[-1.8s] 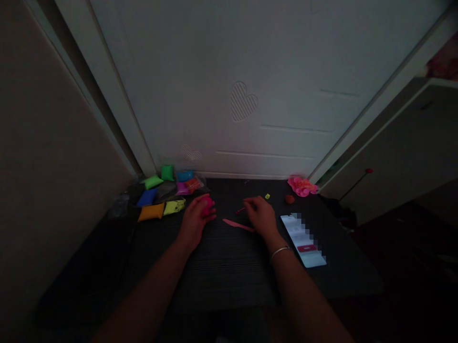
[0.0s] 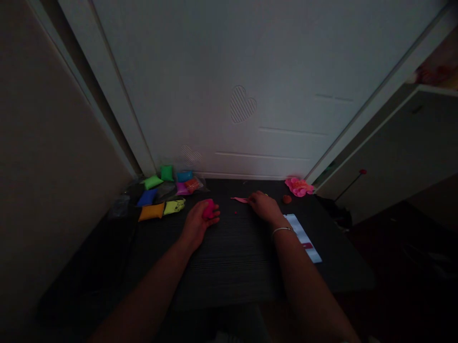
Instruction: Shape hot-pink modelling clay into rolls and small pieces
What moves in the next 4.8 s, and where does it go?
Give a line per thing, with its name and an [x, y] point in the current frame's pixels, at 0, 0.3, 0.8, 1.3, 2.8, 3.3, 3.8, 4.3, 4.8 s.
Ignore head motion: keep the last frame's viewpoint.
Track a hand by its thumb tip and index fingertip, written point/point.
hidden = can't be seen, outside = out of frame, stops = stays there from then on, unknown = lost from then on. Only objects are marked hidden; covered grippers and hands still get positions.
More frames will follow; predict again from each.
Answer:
large hot-pink clay lump: [209, 210] [213, 211] [215, 214] [213, 213] [215, 218] [213, 220] [222, 215] [214, 217] [214, 219]
small hot-pink clay piece: hidden hidden hidden hidden hidden [235, 201] [233, 199] [231, 197] [225, 206]
left hand: [209, 203]/[212, 200] [213, 206]/[218, 202] [223, 211]/[222, 211] [220, 211]/[217, 209] [223, 216]/[219, 212] [220, 212]/[218, 207] [221, 212]/[224, 203] [217, 209]/[221, 205] [218, 210]/[221, 207]
right hand: [250, 200]/[249, 202] [230, 205]/[225, 201] [222, 217]/[218, 213] [221, 217]/[217, 210] [223, 219]/[220, 217] [239, 201]/[239, 201] [234, 204]/[234, 199] [235, 204]/[228, 196] [226, 211]/[222, 206]

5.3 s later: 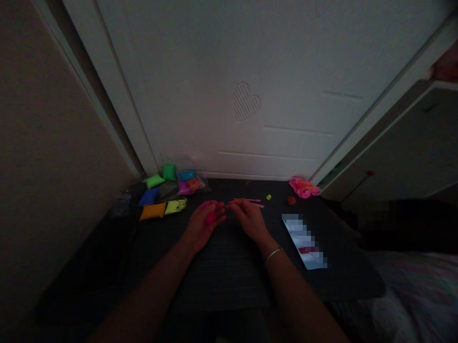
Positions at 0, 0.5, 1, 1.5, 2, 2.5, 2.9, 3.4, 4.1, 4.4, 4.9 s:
large hot-pink clay lump: [211, 217] [215, 213] [211, 214] hidden hidden hidden hidden [212, 212] [218, 210] hidden hidden
small hot-pink clay piece: [230, 205] [233, 198] [234, 201] [224, 208] [224, 209] [232, 205] [238, 201] [245, 198] [238, 213] [229, 209] [226, 207]
left hand: [216, 207]/[216, 203] [216, 206]/[215, 199] [221, 211]/[222, 205] [225, 212]/[226, 209] [224, 210]/[228, 211] [228, 216]/[228, 214] [226, 213]/[230, 213] [221, 211]/[224, 207] [221, 214]/[220, 200] [225, 211]/[226, 209] [225, 211]/[226, 209]
right hand: [232, 207]/[228, 207] [239, 201]/[235, 197] [235, 207]/[232, 200] [227, 216]/[220, 207] [227, 214]/[224, 210] [226, 218]/[224, 212] [227, 216]/[221, 210] [248, 197]/[244, 193] [238, 214]/[237, 215] [231, 213]/[228, 210] [230, 213]/[223, 207]

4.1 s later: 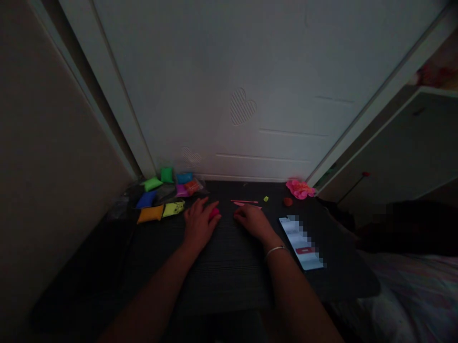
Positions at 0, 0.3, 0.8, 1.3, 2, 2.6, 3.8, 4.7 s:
large hot-pink clay lump: [215, 212] hidden hidden hidden hidden [206, 208] stops
small hot-pink clay piece: [235, 215] [226, 211] [222, 209] [223, 210] [221, 210] [230, 216] stops
left hand: [218, 216]/[218, 203] [222, 213]/[223, 211] [222, 213]/[223, 211] [224, 213]/[224, 210] [223, 214]/[222, 211] [221, 222]/[229, 216] [222, 229]/[232, 215] [223, 229]/[231, 217]
right hand: [235, 216]/[234, 217] [228, 215]/[225, 211] [227, 215]/[220, 209] [226, 214]/[223, 211] [224, 216]/[219, 209] [233, 218]/[231, 216] stops

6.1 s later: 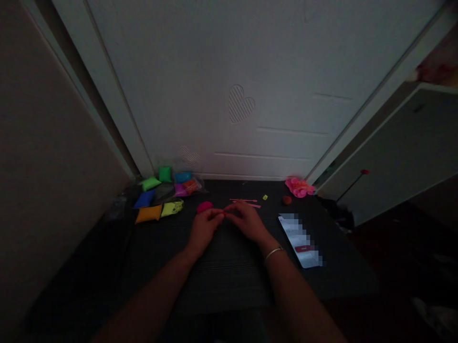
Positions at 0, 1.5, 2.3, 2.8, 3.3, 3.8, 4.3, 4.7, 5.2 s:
left hand: [225, 216]/[225, 213] [219, 208]/[218, 208] [220, 207]/[221, 206] [220, 207]/[221, 206] [219, 207]/[219, 205] [222, 209]/[222, 204] [222, 210]/[222, 208] stops

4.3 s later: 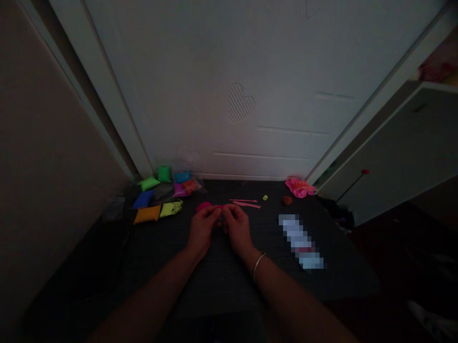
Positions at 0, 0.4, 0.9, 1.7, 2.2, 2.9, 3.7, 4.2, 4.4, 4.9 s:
small hot-pink clay piece: [222, 208] [221, 208] [222, 208] [222, 215] [221, 224] [221, 224] [224, 227] stops
pink plastic clay knife: [247, 205] [247, 205] [247, 205] [247, 205] [245, 205] [245, 194] [236, 209] [229, 209] stops
left hand: [222, 211]/[221, 208] [223, 210]/[222, 208] [223, 210]/[222, 209] [223, 215]/[222, 216] [219, 222]/[220, 219] [213, 224]/[219, 220] [224, 228]/[220, 226] stops
right hand: [224, 208]/[222, 210] [224, 209]/[223, 211] [224, 209]/[223, 212] [253, 200]/[252, 202] [250, 205]/[249, 206] [243, 203]/[242, 193] [238, 200]/[236, 209] [224, 198]/[228, 207] [221, 200]/[225, 209] [221, 201]/[224, 211]

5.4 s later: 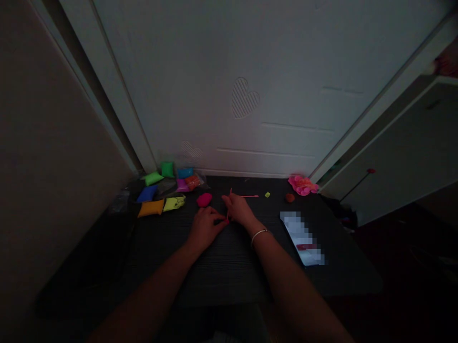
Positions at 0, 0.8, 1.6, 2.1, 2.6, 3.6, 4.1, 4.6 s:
small hot-pink clay piece: [225, 222] [226, 222] [225, 215] [224, 211] [221, 205] stops
pink plastic clay knife: [229, 205] [228, 203] [234, 199] [241, 196] [239, 199] [237, 203] stops
left hand: [226, 222]/[226, 220] [227, 221]/[227, 220] [230, 217]/[230, 215] [228, 214]/[226, 212] [221, 207]/[223, 204] stops
right hand: [223, 197]/[225, 205] [222, 198]/[224, 204] [231, 190]/[231, 198] [241, 185]/[238, 194] [230, 202]/[228, 207] [224, 207]/[223, 209] stops

